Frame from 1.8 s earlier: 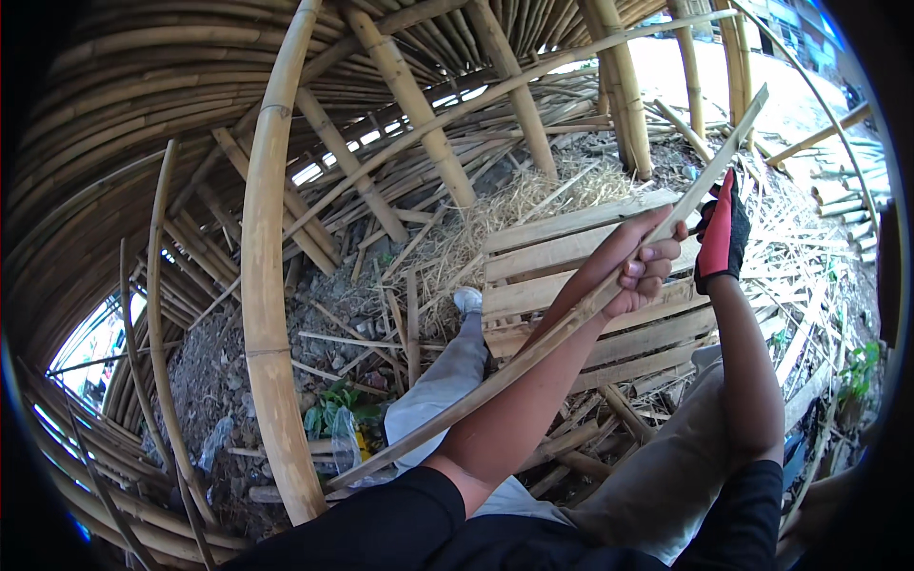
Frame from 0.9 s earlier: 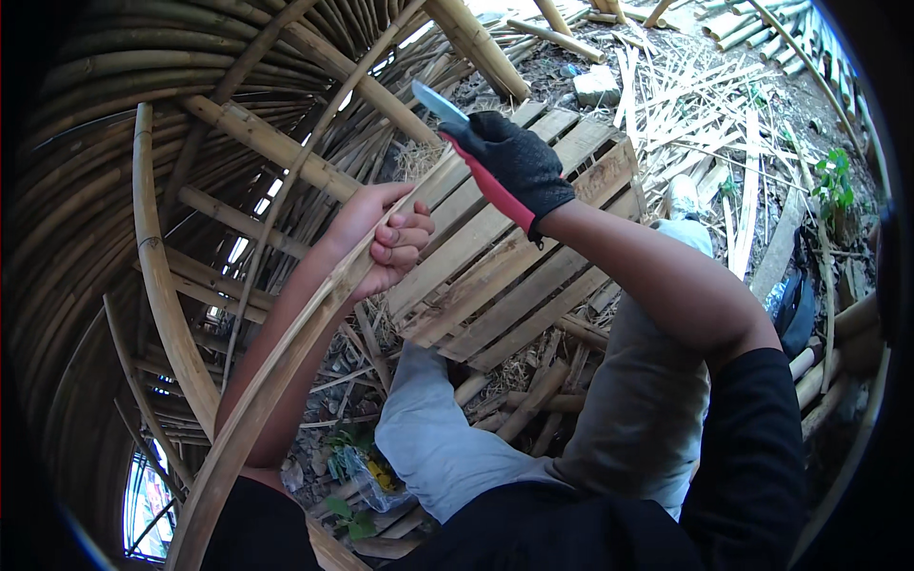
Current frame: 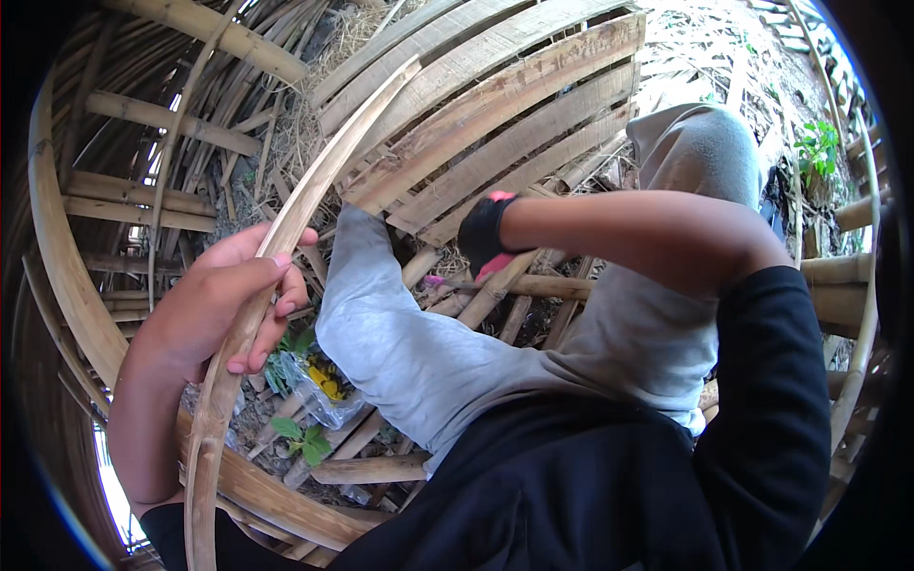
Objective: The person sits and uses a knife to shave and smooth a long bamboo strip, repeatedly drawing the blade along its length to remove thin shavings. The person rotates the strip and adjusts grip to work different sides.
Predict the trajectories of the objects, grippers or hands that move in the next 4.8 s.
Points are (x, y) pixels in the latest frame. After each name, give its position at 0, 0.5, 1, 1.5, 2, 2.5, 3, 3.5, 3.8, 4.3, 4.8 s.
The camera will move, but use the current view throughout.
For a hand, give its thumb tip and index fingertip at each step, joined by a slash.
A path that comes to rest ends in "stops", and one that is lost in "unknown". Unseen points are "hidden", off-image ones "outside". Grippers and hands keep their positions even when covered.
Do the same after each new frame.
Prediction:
long bamboo strip: (257, 303) (281, 307) (255, 309) (260, 314) (259, 299) (265, 304) (296, 266) (305, 258) (309, 258) (301, 267) (288, 285)
small pink-handled knife: (433, 281) (433, 279) (433, 277) (430, 275) (407, 262) (445, 45) (470, 35) (465, 42) (447, 42) (417, 43) (358, 106)
left hand: (285, 254)/(310, 246) (307, 254)/(328, 240) (280, 218)/(304, 206) (280, 222)/(304, 215) (279, 216)/(296, 206) (287, 210)/(300, 202) (318, 224)/(330, 208) (322, 229)/(327, 209) (326, 229)/(334, 210) (323, 225)/(336, 221) (313, 187)/(332, 229)
right hand: (480, 278)/(488, 253) (442, 307)/(448, 290) (436, 297)/(444, 279) (446, 298)/(452, 281) (414, 242)/(426, 218) (443, 11)/outside (438, 13)/outside (375, 11)/(407, 7) outside (425, 53)/(438, 51) (400, 123)/(386, 114)

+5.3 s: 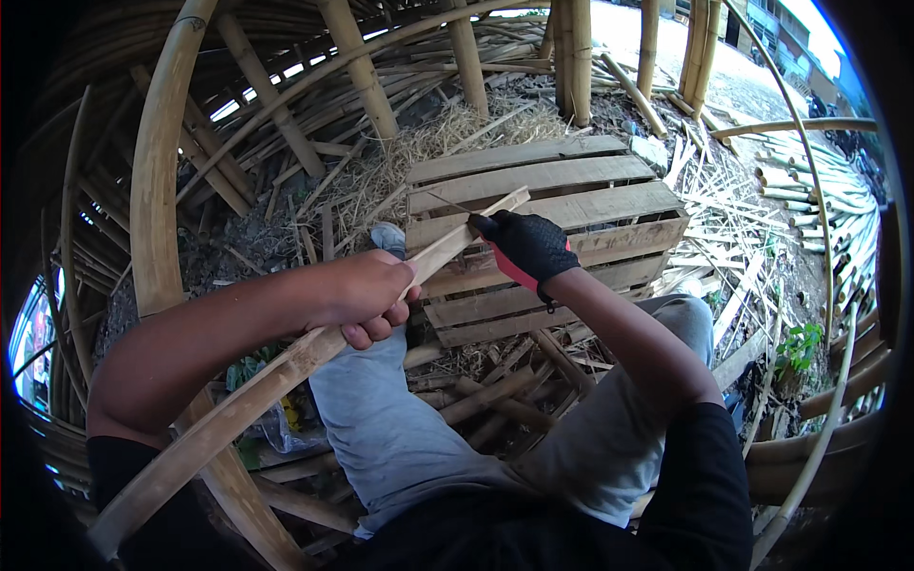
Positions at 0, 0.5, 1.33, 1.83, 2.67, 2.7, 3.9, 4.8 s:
small pink-handled knife: (471, 217) (466, 231) (444, 255) (452, 248) (484, 218) (474, 225) (462, 240) (482, 224)
right hand: (492, 236)/(471, 221) (479, 242)/(460, 225) (458, 260)/(448, 251) (466, 255)/(451, 244) (478, 236)/(473, 235) (483, 231)/(479, 232) (471, 254)/(466, 242) (487, 234)/(499, 244)

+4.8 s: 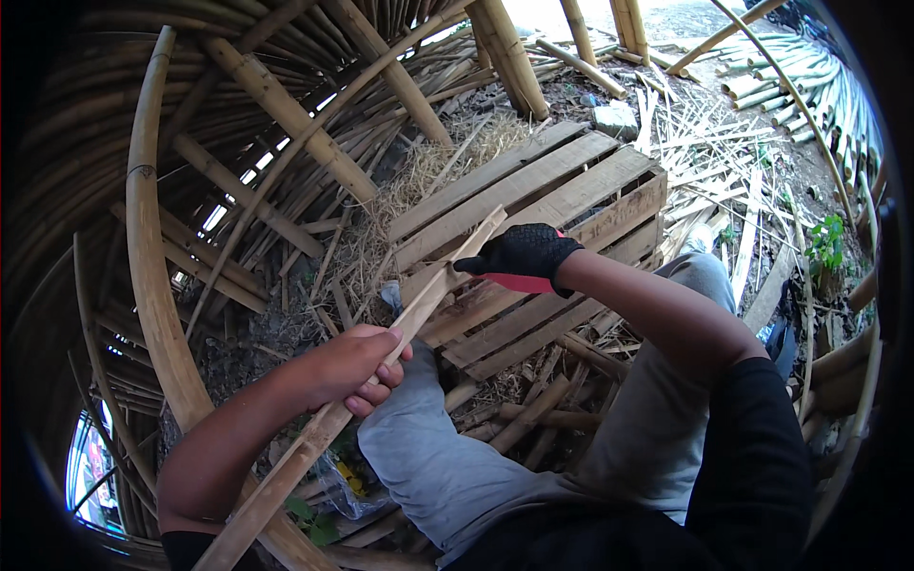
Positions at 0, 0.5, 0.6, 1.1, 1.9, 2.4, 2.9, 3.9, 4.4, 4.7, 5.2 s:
long bamboo strip: (366, 374) (348, 285) (367, 297) (440, 343) (431, 333) (421, 324) (412, 327) stops
small pink-handled knife: (460, 263) (487, 212) (473, 224) (472, 228) (447, 293) (446, 302) (436, 306) (438, 291) (483, 233) (474, 259) (479, 224)
left hand: (399, 331)/(406, 360) (430, 224)/(428, 253) (441, 227)/(437, 255) (459, 341)/(448, 267) (429, 394)/(437, 367) (388, 370)/(411, 378) (370, 360)/(402, 374) (363, 367)/(394, 386) (372, 370)/(404, 381) (367, 370)/(396, 380) (361, 367)/(394, 379)
right hand: (464, 272)/(485, 274) (479, 231)/(491, 189) (470, 254)/(475, 199) (483, 250)/(476, 233) (465, 310)/(458, 284) (473, 301)/(450, 282) (455, 297)/(458, 284) (439, 255)/(474, 264) (489, 230)/(513, 237) (478, 268)/(497, 262) (490, 234)/(496, 229)

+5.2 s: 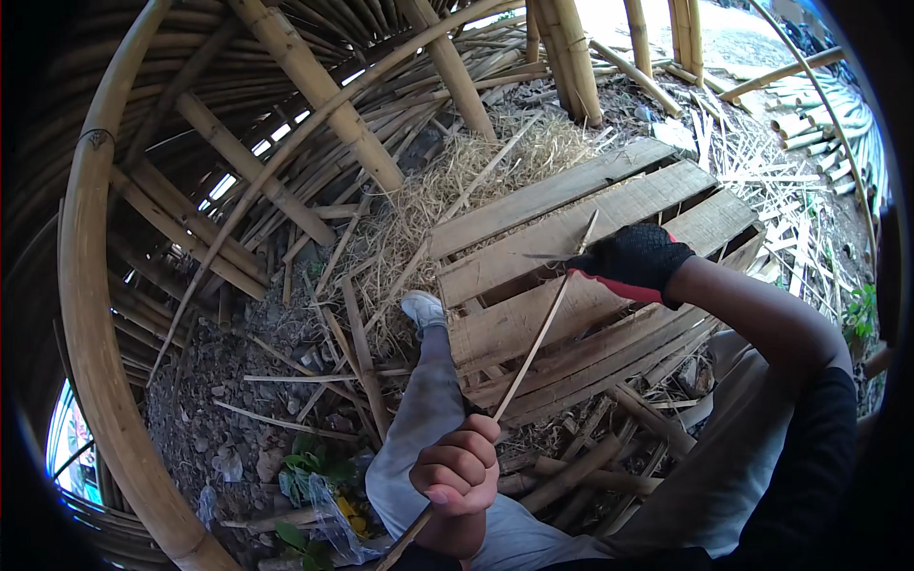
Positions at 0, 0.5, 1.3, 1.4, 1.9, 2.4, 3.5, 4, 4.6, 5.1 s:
small pink-handled knife: (566, 260) (588, 227) (555, 265) (531, 304) (523, 294) (586, 229) (535, 292) (540, 288) (567, 246) (562, 249)
left hand: (422, 494)/(457, 488) (418, 483)/(456, 485) (397, 474)/(439, 481) (394, 477)/(436, 483) (387, 479)/(431, 484) (400, 480)/(446, 481) (384, 462)/(435, 475) (385, 466)/(436, 474) (396, 467)/(439, 477) (396, 471)/(439, 477)
right hand: (583, 278)/(583, 267) (590, 250)/(595, 246) (573, 284)/(574, 275) (561, 301)/(557, 297) (541, 298)/(543, 284) (585, 245)/(606, 256) (545, 309)/(544, 309) (548, 310)/(539, 300) (576, 260)/(579, 256) (569, 259)/(581, 256)

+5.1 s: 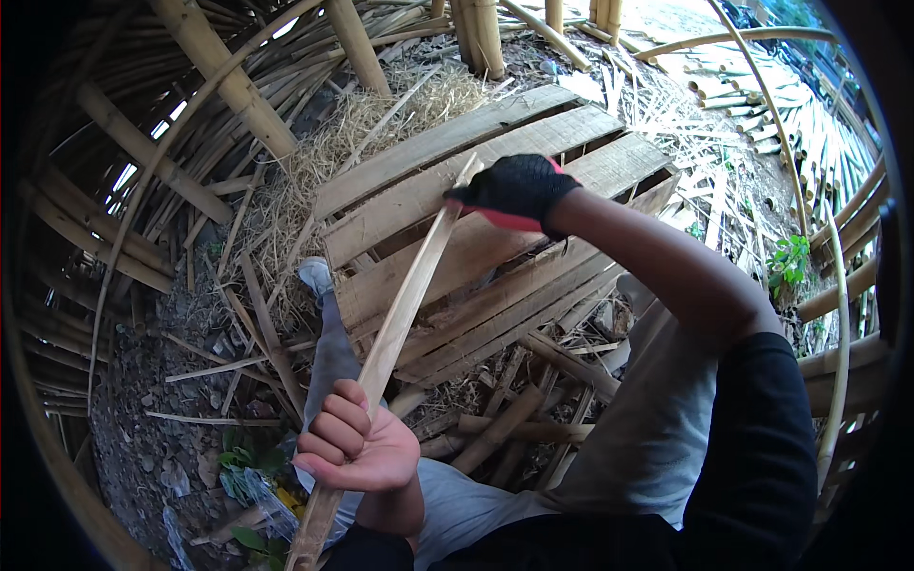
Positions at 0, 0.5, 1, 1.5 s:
long bamboo strip: (373, 383) (374, 379) (371, 368) (373, 357)
small pink-handled knife: (451, 196) (430, 226) (417, 240) (412, 228)
left hand: (296, 458)/(345, 458) (295, 458)/(345, 459) (291, 453)/(338, 456) (286, 439)/(332, 447)
right hand: (458, 205)/(474, 202) (442, 204)/(472, 200) (438, 231)/(452, 231) (422, 214)/(458, 233)

